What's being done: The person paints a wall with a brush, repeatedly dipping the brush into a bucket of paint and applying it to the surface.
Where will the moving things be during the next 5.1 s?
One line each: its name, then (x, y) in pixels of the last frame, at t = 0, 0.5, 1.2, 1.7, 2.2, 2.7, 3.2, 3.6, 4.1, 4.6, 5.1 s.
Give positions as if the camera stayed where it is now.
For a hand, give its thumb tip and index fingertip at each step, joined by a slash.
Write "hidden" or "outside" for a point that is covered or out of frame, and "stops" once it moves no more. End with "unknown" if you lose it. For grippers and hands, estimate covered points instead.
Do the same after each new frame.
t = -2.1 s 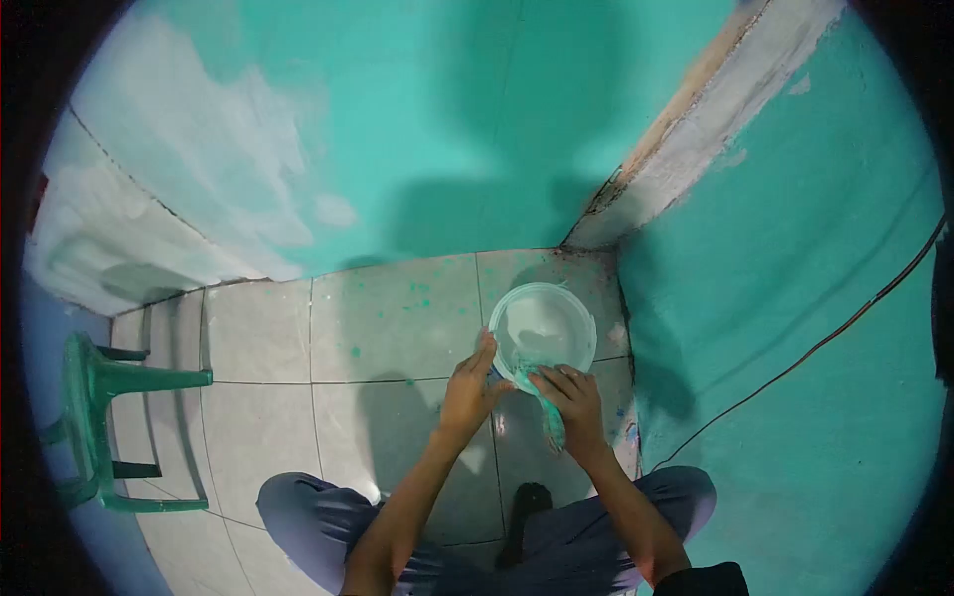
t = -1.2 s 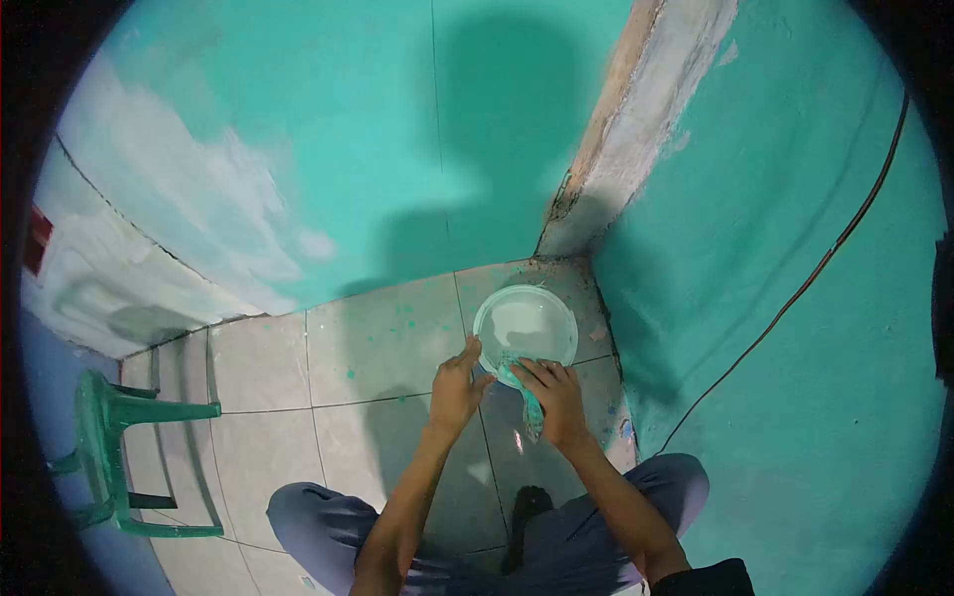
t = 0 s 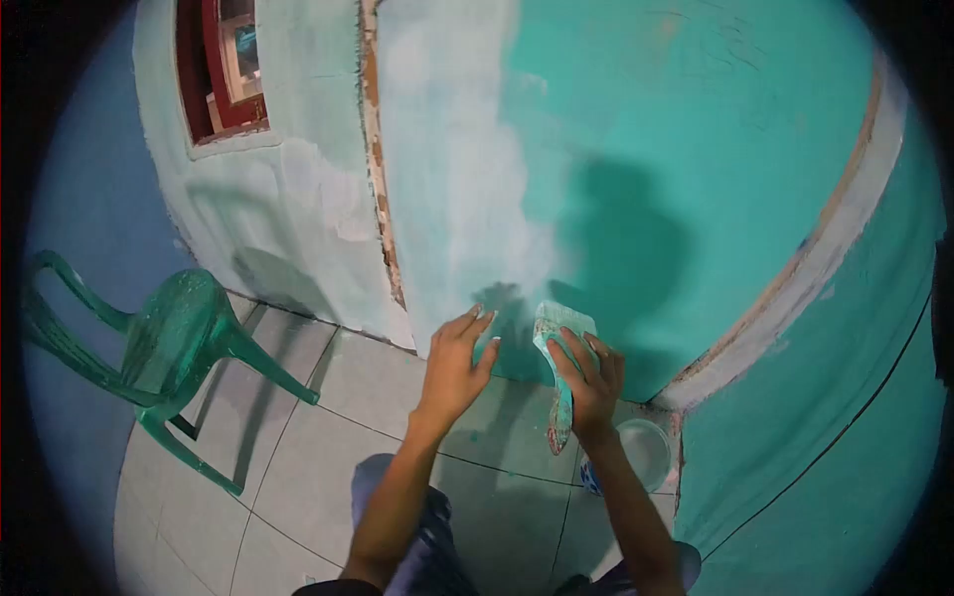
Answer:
teal-handled paintbrush: (562, 367) (500, 307) (483, 307) (479, 331) (474, 327) (466, 295) (477, 330) (485, 315) (498, 324) (512, 336) (501, 327)
left hand: (496, 337)/(492, 304) (452, 324)/(446, 294) (429, 331)/(424, 300) (420, 338)/(414, 310) (414, 334)/(407, 308) (423, 332)/(417, 307) (432, 360)/(427, 346) (426, 360)/(420, 349) (425, 364)/(418, 345) (440, 361)/(431, 342) (444, 362)/(435, 341)
right hand: (562, 357)/(554, 336) (499, 303)/(483, 288) (494, 302)/(471, 290) (489, 325)/(463, 315) (486, 319)/(457, 310) (482, 289)/(454, 280) (495, 322)/(468, 311) (497, 304)/(470, 289) (504, 319)/(481, 305) (519, 331)/(496, 315) (513, 322)/(488, 306)

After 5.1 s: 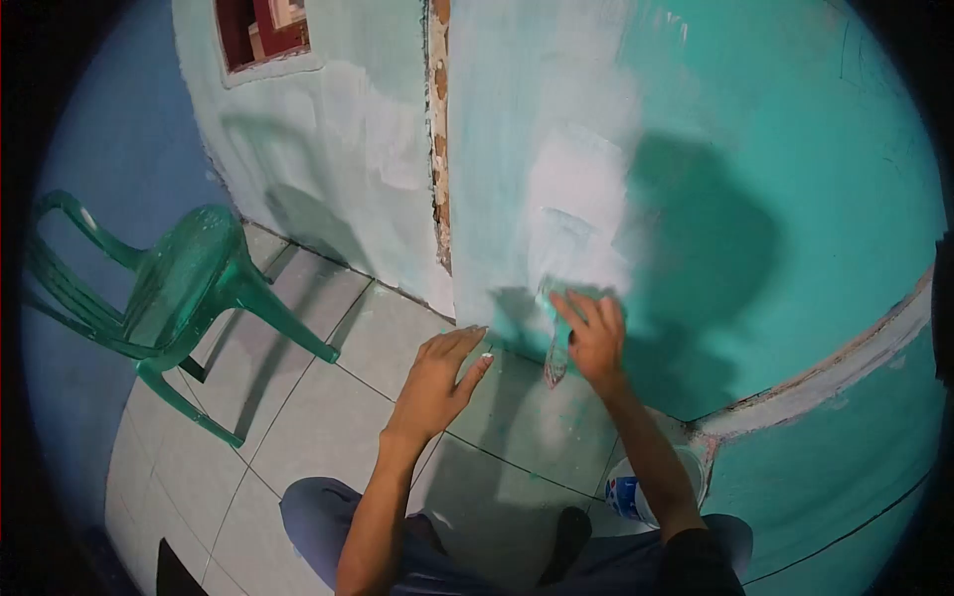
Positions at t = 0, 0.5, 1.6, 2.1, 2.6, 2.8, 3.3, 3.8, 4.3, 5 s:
teal-handled paintbrush: (563, 320) (551, 303) (552, 270) (606, 150) (577, 251) (562, 238) (530, 282) (520, 298) (503, 326) (508, 292)
left hand: (490, 359)/(482, 329) (492, 337)/(487, 304) (441, 318)/(434, 289) (452, 315)/(446, 285) (472, 330)/(466, 295) (463, 335)/(457, 305) (438, 363)/(434, 338) (437, 360)/(433, 333) (438, 358)/(434, 330) (429, 339)/(424, 312)
right hand: (578, 316)/(552, 293) (573, 300)/(537, 272) (572, 264)/(538, 234) (639, 154)/(594, 106) (598, 249)/(564, 208) (589, 239)/(548, 202) (554, 266)/(513, 235) (535, 294)/(509, 268) (516, 324)/(492, 304) (522, 282)/(487, 251)

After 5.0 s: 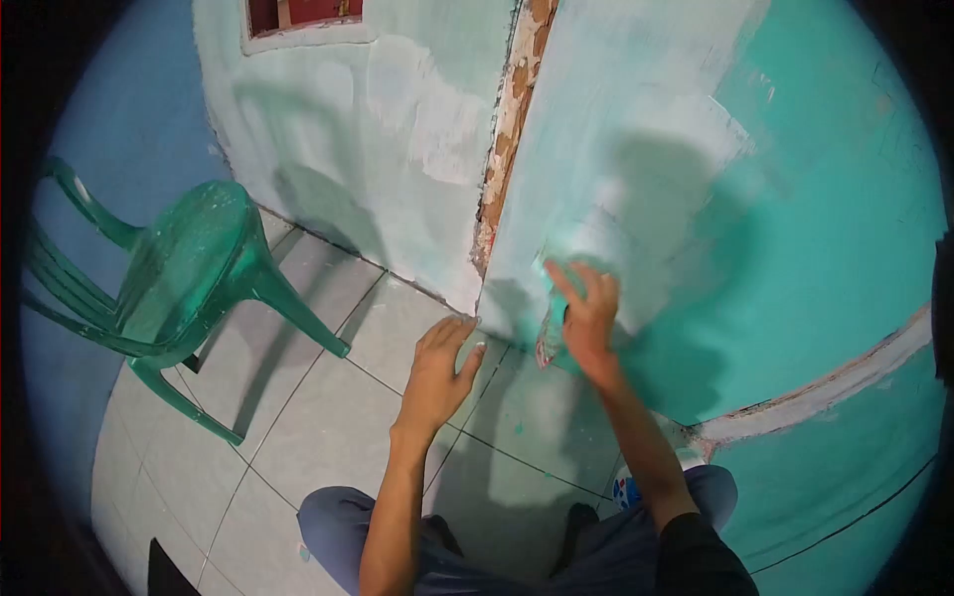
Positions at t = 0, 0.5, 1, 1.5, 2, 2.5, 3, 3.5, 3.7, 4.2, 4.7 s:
teal-handled paintbrush: (560, 301) (533, 342) (518, 343) (518, 353) (513, 359) (502, 364) (509, 355) (512, 360) (527, 335) (660, 192) (632, 262)
left hand: (483, 346)/(475, 317) (472, 357)/(465, 330) (453, 360)/(447, 333) (458, 366)/(450, 336) (459, 385)/(453, 358) (462, 402)/(459, 381) (469, 399)/(468, 377) (467, 397)/(463, 375) (495, 390)/(492, 366) (539, 333)/(532, 303) (567, 340)/(562, 301)
right hand: (571, 292)/(545, 260) (546, 340)/(527, 321) (528, 342)/(513, 320) (530, 354)/(515, 336) (523, 367)/(508, 349) (516, 362)/(496, 348) (523, 350)/(506, 335) (522, 360)/(502, 345) (541, 334)/(522, 314) (683, 197)/(664, 144) (645, 267)/(633, 228)

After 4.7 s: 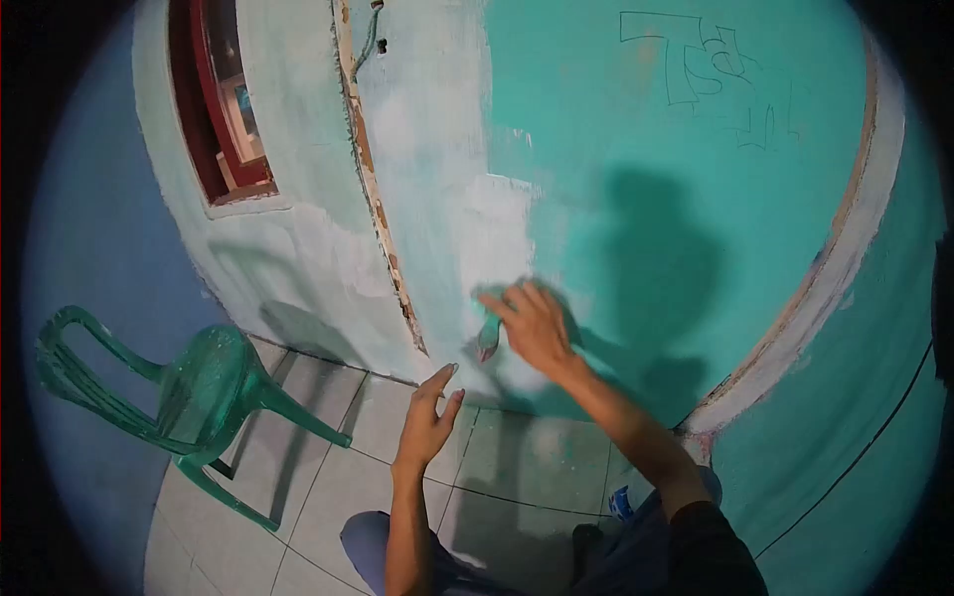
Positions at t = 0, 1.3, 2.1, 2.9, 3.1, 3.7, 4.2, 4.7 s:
teal-handled paintbrush: (495, 317) (510, 367) (510, 385) (526, 383) (518, 416) (512, 422) (513, 400) (518, 354)
left hand: (461, 389)/(452, 362) (457, 344)/(448, 311) (474, 399)/(466, 378) (489, 440)/(482, 424) (471, 445)/(464, 429) (460, 452)/(455, 436) (466, 443)/(460, 425) (473, 425)/(466, 404)
right hand: (512, 316)/(483, 293) (524, 356)/(495, 340) (525, 377)/(503, 362) (537, 372)/(510, 358) (528, 407)/(507, 397) (520, 412)/(502, 404) (525, 394)/(502, 375) (530, 353)/(506, 331)

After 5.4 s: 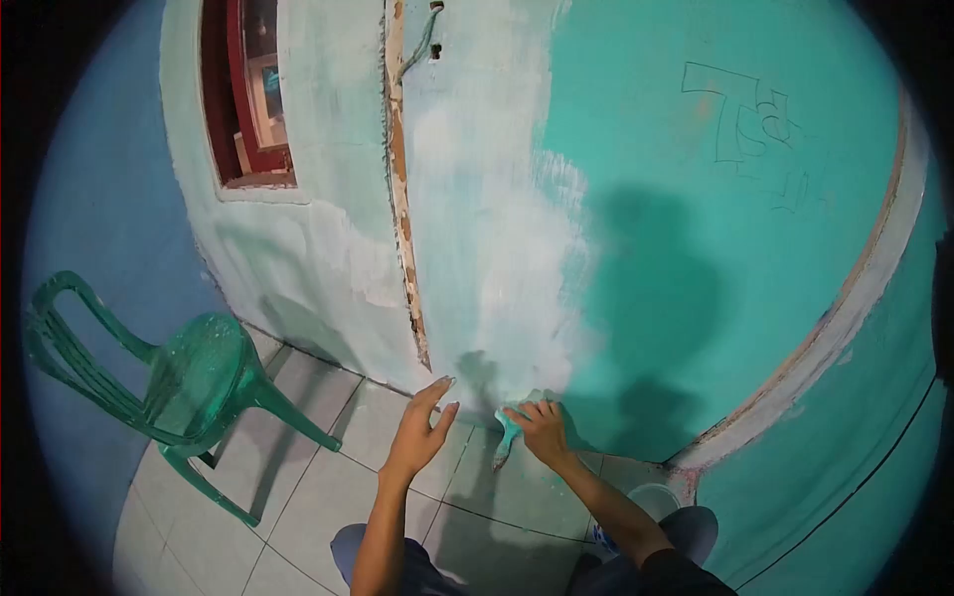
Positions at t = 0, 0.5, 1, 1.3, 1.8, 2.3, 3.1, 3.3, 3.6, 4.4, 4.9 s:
teal-handled paintbrush: (513, 429) (543, 354) (498, 333) (494, 388) (495, 302) (476, 269) (477, 265) (473, 388) (491, 331) (484, 250) (481, 383)
left hand: (456, 403)/(450, 377) (461, 404)/(457, 379) (497, 425)/(496, 392) (488, 439)/(495, 407) (450, 419)/(451, 394) (432, 427)/(429, 396) (422, 414)/(418, 385) (421, 416)/(415, 384) (436, 418)/(432, 390) (427, 405)/(424, 377) (436, 418)/(434, 392)
right hand: (528, 418)/(506, 404) (564, 344)/(537, 323) (522, 320)/(486, 302) (504, 388)/(477, 371) (518, 293)/(490, 274) (504, 256)/(460, 236) (509, 251)/(463, 224) (490, 381)/(462, 366) (506, 330)/(476, 302) (513, 242)/(467, 216) (497, 382)/(475, 365)

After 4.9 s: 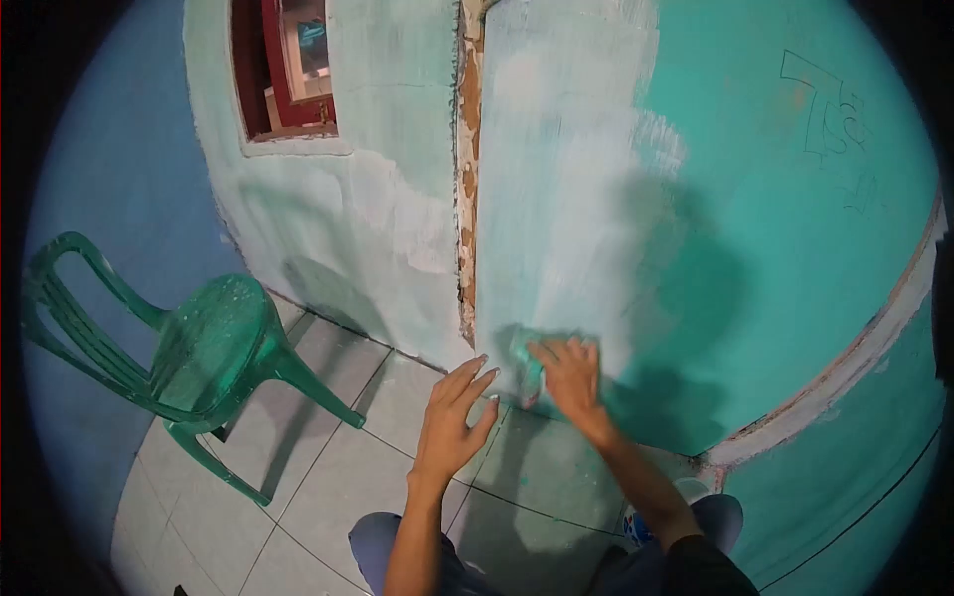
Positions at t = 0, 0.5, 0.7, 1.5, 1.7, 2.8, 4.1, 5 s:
teal-handled paintbrush: (535, 362) (523, 423) (528, 394) (516, 380) (509, 412) (518, 366) (684, 441) (682, 532)
left hand: (494, 400)/(494, 370) (504, 430)/(505, 403) (482, 444)/(483, 418) (474, 442)/(474, 417) (475, 440)/(475, 415) (464, 403)/(457, 368) (627, 440)/(636, 408) (641, 530)/(652, 515)
right hand: (551, 361)/(530, 341) (542, 412)/(523, 400) (544, 390)/(523, 377) (535, 376)/(515, 360) (527, 404)/(505, 391) (538, 364)/(512, 350) (694, 433)/(685, 414) (685, 537)/(685, 526)

